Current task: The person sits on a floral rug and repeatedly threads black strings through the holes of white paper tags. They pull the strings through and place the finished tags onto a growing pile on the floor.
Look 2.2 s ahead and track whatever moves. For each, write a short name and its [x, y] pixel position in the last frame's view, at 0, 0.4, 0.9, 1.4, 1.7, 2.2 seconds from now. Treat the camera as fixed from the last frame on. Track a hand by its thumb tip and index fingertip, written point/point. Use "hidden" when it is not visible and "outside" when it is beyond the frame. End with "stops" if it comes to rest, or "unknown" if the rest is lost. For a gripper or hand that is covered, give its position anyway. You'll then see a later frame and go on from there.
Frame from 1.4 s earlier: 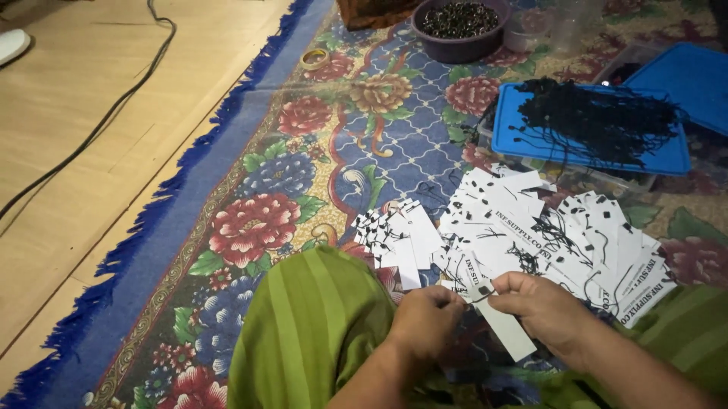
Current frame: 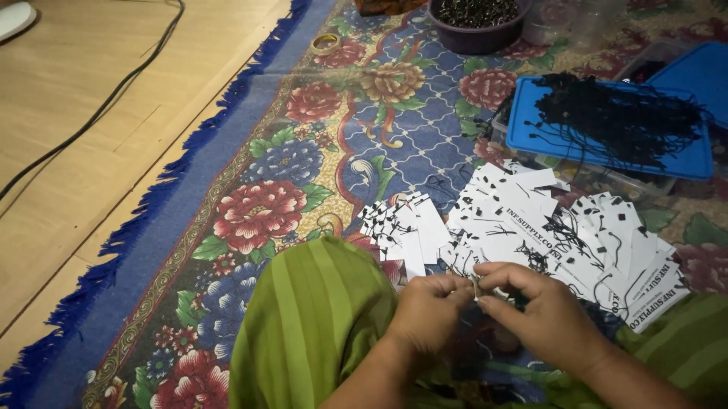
right hand: [486, 300]/[478, 296] [484, 306]/[469, 282] [490, 293]/[486, 295] stops

